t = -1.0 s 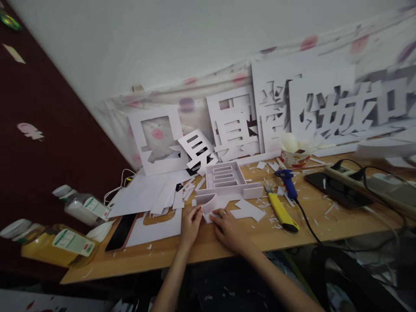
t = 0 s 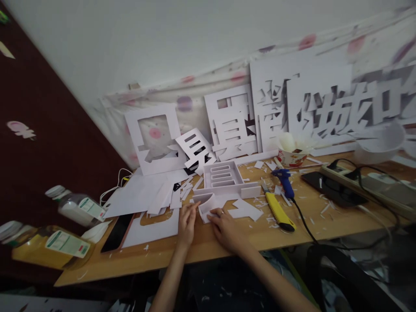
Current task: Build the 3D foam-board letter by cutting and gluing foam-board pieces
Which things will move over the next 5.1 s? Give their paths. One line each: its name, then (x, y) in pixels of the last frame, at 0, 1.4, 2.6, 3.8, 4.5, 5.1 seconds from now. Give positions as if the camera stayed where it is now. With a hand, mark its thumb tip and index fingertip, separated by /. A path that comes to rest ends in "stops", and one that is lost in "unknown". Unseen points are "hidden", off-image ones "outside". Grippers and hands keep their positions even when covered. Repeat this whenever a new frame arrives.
long white foam-board strip: (161, 197) (161, 197) (148, 196) (227, 205) (224, 204) (222, 199)
left hand: (194, 208)/(200, 202) (198, 209)/(188, 195) (146, 206)/(139, 206) (207, 203)/(213, 205) (191, 197)/(193, 192) (204, 207)/(205, 200)
right hand: (214, 223)/(206, 218) (214, 223)/(205, 219) (231, 209)/(224, 203) (246, 203)/(244, 201) (244, 205)/(243, 204) (245, 205)/(242, 206)

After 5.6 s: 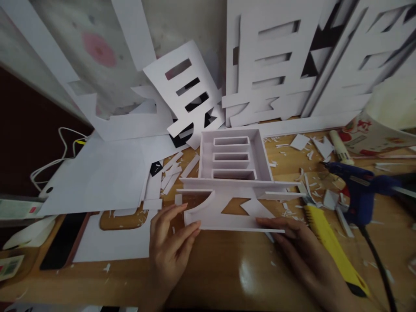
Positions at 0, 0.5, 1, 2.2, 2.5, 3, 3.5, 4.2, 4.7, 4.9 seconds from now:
long white foam-board strip: (238, 229) (229, 229) (229, 231) (232, 231) (235, 232) (233, 231) (234, 231) (233, 232) (234, 230) (264, 235)
left hand: (191, 226)/(200, 223) (181, 226)/(191, 216) (186, 228)/(191, 221) (193, 226)/(196, 229) (191, 226)/(196, 225) (191, 224)/(196, 225) (192, 226)/(195, 225) (191, 225)/(193, 226) (205, 233)/(208, 223) (252, 243)/(263, 233)
right hand: (277, 234)/(268, 222) (278, 240)/(260, 225) (277, 240)/(260, 228) (272, 241)/(260, 222) (275, 237)/(267, 228) (273, 236)/(266, 228) (274, 237)/(269, 231) (272, 238)/(270, 232) (274, 239)/(268, 232) (273, 237)/(266, 232)

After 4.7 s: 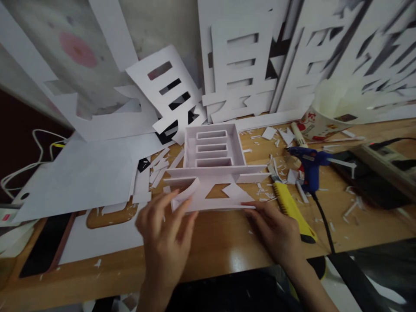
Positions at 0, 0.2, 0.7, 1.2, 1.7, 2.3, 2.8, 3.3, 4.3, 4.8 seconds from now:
long white foam-board strip: (218, 208) (241, 207) (211, 208) stops
yellow utility knife: (292, 210) (292, 210) (294, 207) (316, 231) (266, 262) (261, 256) (259, 252) stops
left hand: (192, 209)/(193, 199) (231, 213)/(240, 204) (224, 208)/(242, 204) (221, 208)/(239, 200) (221, 210)/(239, 199) (220, 212)/(239, 200) (222, 213)/(239, 201) stops
right hand: (249, 209)/(245, 205) (249, 208)/(244, 206) (294, 212)/(290, 202) (324, 247)/(312, 220) (273, 290)/(261, 262) (264, 277)/(255, 254) (262, 276)/(254, 253) (260, 275)/(253, 252) (259, 277)/(252, 245) (263, 277)/(253, 246)

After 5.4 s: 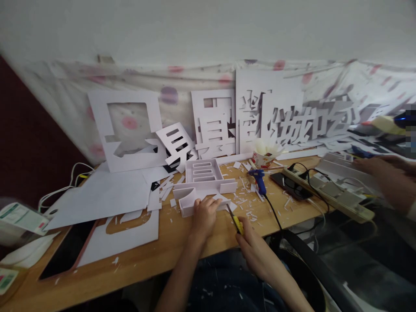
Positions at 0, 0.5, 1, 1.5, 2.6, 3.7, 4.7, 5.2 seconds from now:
long white foam-board strip: (207, 206) (206, 207) (237, 217) (234, 222) (235, 224) (232, 225) (222, 223) (220, 224)
yellow utility knife: (239, 225) (268, 207) (266, 243) (263, 240) stops
left hand: (213, 206)/(222, 201) (217, 204)/(222, 200) (228, 214)/(230, 214) (224, 220)/(230, 215) (225, 221)/(233, 217) (219, 226)/(226, 220) (212, 224)/(216, 215) (209, 223)/(213, 215)
right hand: (239, 233)/(233, 222) (261, 211)/(253, 208) (255, 246)/(244, 215) (254, 243)/(241, 219) (253, 242)/(244, 221) (256, 242)/(245, 243) (254, 243)/(250, 249) (254, 243)/(254, 251)

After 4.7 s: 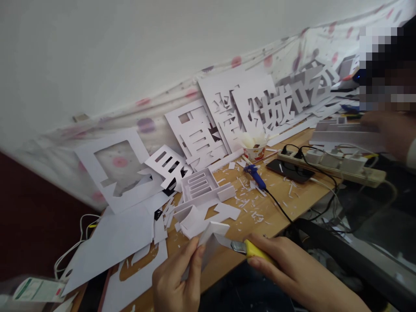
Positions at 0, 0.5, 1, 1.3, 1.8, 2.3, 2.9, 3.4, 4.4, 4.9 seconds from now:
long white foam-board strip: (209, 244) (206, 247) (186, 269) (202, 254) (221, 246) (231, 266) (232, 258) (214, 249) (216, 214) (209, 218)
yellow utility knife: (255, 252) (255, 252) (255, 246) (255, 205) (261, 208) stops
small white foam-board offcut: hidden hidden hidden hidden hidden hidden hidden (280, 179) (269, 179) (269, 179)
left hand: (199, 248)/(201, 238) (195, 250)/(197, 239) (172, 254)/(169, 247) (194, 236)/(194, 231) (216, 234)/(221, 235) (228, 250)/(231, 248) (231, 237)/(234, 256) (213, 222)/(210, 242) (199, 218)/(203, 217) (193, 222)/(193, 231)
right hand: (245, 257)/(249, 262) (245, 257)/(254, 263) (249, 241)/(256, 251) (253, 212)/(255, 203) (236, 201)/(239, 218) (222, 220)/(240, 243) (224, 218)/(241, 235) (272, 173)/(277, 182) (234, 202)/(230, 203) (221, 208)/(222, 210)

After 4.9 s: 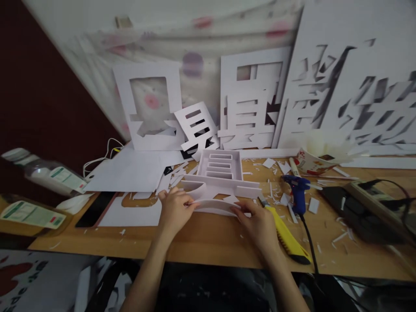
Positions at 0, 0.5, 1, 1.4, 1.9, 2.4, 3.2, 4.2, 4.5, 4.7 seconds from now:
long white foam-board strip: (214, 206) (210, 207) (210, 208) (211, 209) (210, 209) (210, 210) (209, 210) (206, 206) (208, 208) (208, 202)
left hand: (197, 201)/(192, 209) (194, 203)/(188, 206) (194, 205)/(187, 206) (195, 207)/(186, 208) (194, 207)/(186, 208) (194, 206)/(188, 207) (194, 206)/(188, 207) (180, 197)/(182, 195) (177, 197)/(170, 203) (182, 200)/(184, 197)

